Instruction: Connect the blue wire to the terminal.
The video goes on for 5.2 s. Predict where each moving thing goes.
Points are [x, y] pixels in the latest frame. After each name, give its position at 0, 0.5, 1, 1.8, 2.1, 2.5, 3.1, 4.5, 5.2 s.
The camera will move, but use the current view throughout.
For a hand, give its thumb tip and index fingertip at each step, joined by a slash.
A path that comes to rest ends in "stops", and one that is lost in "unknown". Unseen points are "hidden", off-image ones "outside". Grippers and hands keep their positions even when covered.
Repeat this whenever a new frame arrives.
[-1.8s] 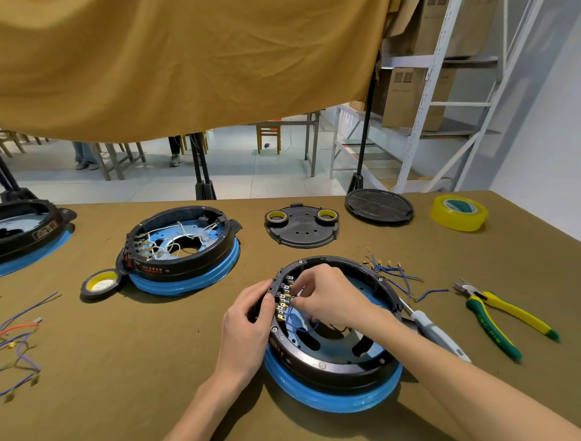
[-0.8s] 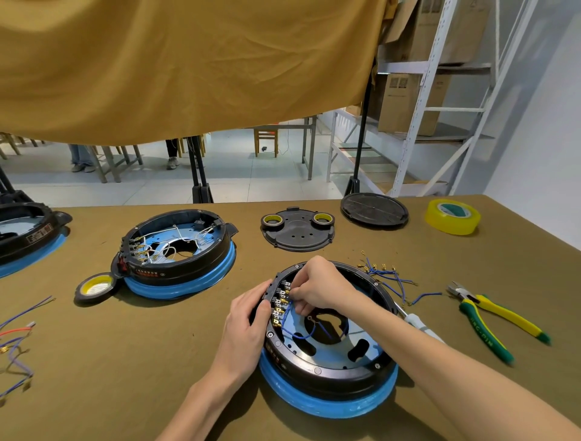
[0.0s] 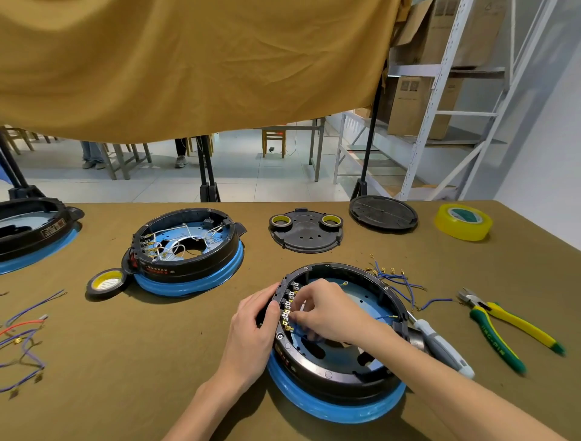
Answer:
right hand: [291, 310]/[292, 313] [296, 310]/[296, 314] [297, 309]/[295, 313] [293, 308]/[294, 317] [289, 310]/[288, 314] [291, 307]/[290, 316] [290, 310]/[291, 310] [286, 324]/[285, 319] [289, 319]/[287, 322]

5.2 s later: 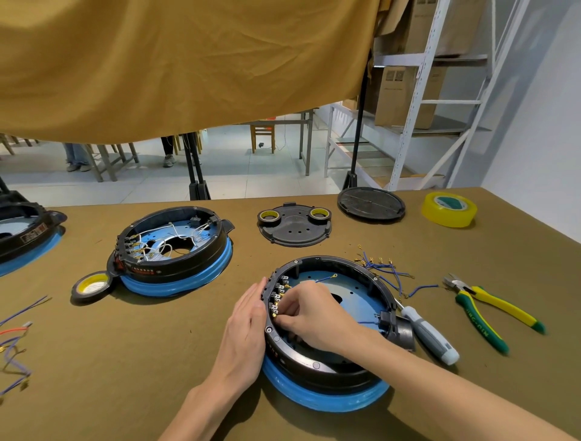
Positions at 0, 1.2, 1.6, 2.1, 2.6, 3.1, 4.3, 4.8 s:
blue wire with brass terminals: hidden [297, 332] [299, 332] [301, 335] [301, 334] [302, 335] [307, 336] [374, 317]
left hand: [262, 299]/[264, 276] [260, 299]/[263, 276] [259, 299]/[264, 277] [262, 298]/[268, 275] [261, 298]/[270, 276] [260, 299]/[270, 277] [268, 297]/[263, 267] [376, 322]/[374, 304]
right hand: [278, 313]/[276, 315] [285, 308]/[288, 299] [286, 308]/[292, 296] [293, 302]/[294, 296] [291, 302]/[293, 292] [294, 292]/[295, 291] [339, 256]/[335, 258] [364, 260]/[357, 276]

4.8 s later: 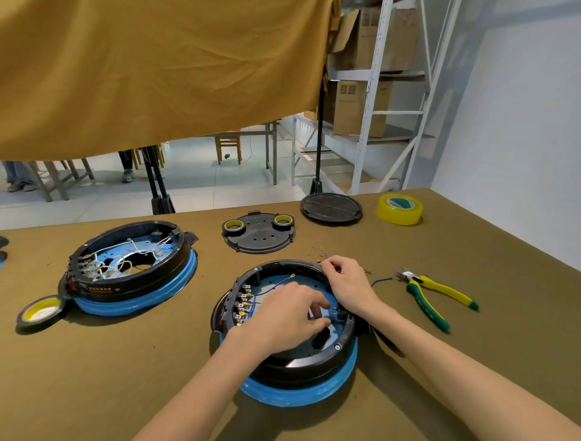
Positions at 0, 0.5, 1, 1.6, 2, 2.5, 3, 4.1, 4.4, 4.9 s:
blue wire with brass terminals: [334, 312] [326, 304] [333, 315] [335, 312] [336, 311] [339, 309] [341, 310] [295, 336] stops
left hand: [335, 316]/[334, 300] [316, 301]/[324, 306] [330, 311]/[332, 314] [329, 310]/[335, 311] [325, 310]/[332, 311] [326, 308]/[332, 311] [330, 308]/[333, 311] [292, 279]/[295, 267] [291, 284]/[297, 274] [223, 290]/[235, 276]
right hand: [323, 260]/[318, 275] [325, 260]/[318, 275] [329, 254]/[319, 273] [328, 256]/[318, 271] [328, 256]/[318, 270] [328, 256]/[318, 272] [328, 257]/[323, 274] [326, 258]/[327, 280] [327, 257]/[329, 281] [255, 302]/[256, 305]

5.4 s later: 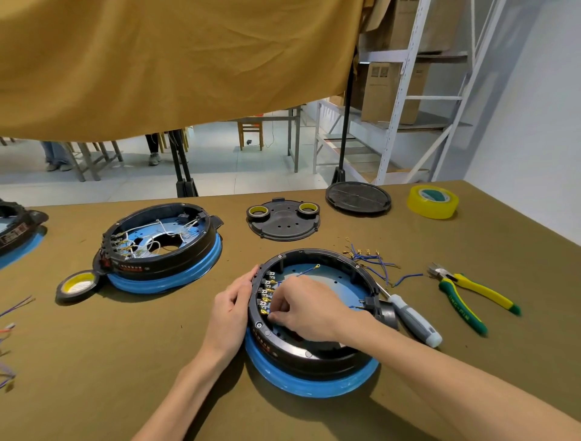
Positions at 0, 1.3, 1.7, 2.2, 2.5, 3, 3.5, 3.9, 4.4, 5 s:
blue wire with brass terminals: hidden hidden hidden hidden [369, 264] [371, 250] [312, 267] [303, 282] stops
left hand: [248, 280]/[257, 264] [264, 276]/[268, 257] [262, 277]/[268, 257] [256, 278]/[264, 258] [245, 278]/[257, 259] [243, 278]/[252, 260] [282, 264]/[286, 245] [288, 270]/[291, 264] [285, 272]/[283, 249] [254, 286]/[263, 269]
right hand: [265, 310]/[272, 314] [365, 254]/[364, 252] [378, 238]/[377, 240] [388, 239]/[385, 239] [377, 275]/[379, 274] [376, 251]/[374, 254] [327, 272]/[321, 277] [317, 285]/[312, 288] [302, 281]/[294, 292] [292, 279]/[288, 287]

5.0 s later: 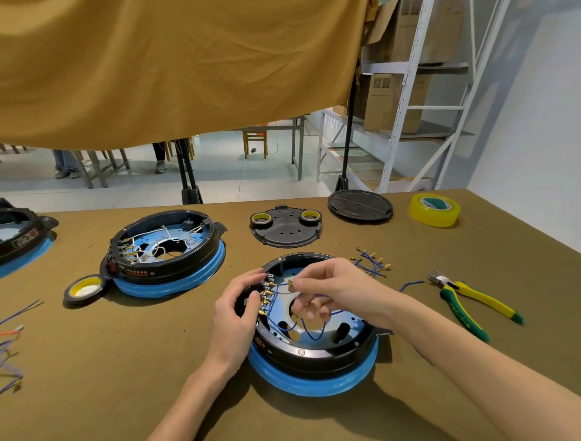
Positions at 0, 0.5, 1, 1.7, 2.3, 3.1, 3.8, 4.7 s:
blue wire with brass terminals: [304, 291] [310, 298] [290, 302] [284, 304] [282, 304] [280, 309] [284, 308] [291, 304]
left hand: [255, 292]/[264, 274] [255, 291]/[264, 274] [243, 285]/[250, 273] [241, 293]/[246, 279] [242, 294]/[246, 280] [243, 292]/[251, 278] [246, 290]/[253, 278] [284, 294]/[291, 294]
right hand: [292, 284]/[289, 292] [291, 283]/[288, 287] [275, 297]/[278, 302] [271, 296]/[272, 302] [271, 297]/[271, 302] [270, 300]/[271, 303] [270, 297]/[273, 297] [298, 300]/[300, 311]

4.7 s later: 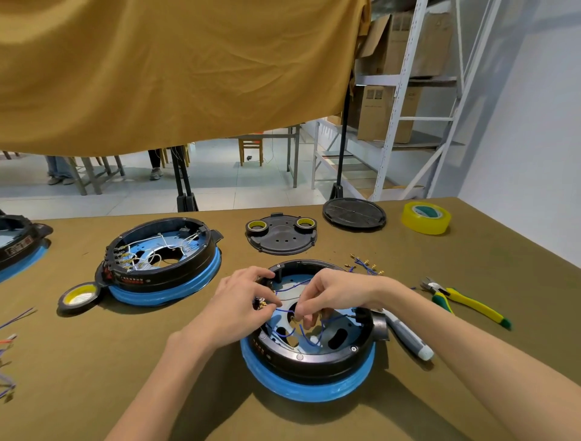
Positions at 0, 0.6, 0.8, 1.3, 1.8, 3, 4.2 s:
blue wire with brass terminals: hidden hidden hidden hidden [360, 274] [354, 268] [288, 293]
left hand: [279, 300]/[287, 301] [277, 300]/[276, 301] [276, 300]/[275, 303] [276, 299]/[278, 300] [251, 286]/[257, 263] [248, 287]/[254, 265] [248, 288]/[249, 266]
right hand: [293, 306]/[295, 318] [297, 306]/[304, 314] [295, 309]/[300, 314] [296, 300]/[302, 310] [357, 283]/[352, 279] [347, 250]/[349, 238] [277, 279]/[276, 295]

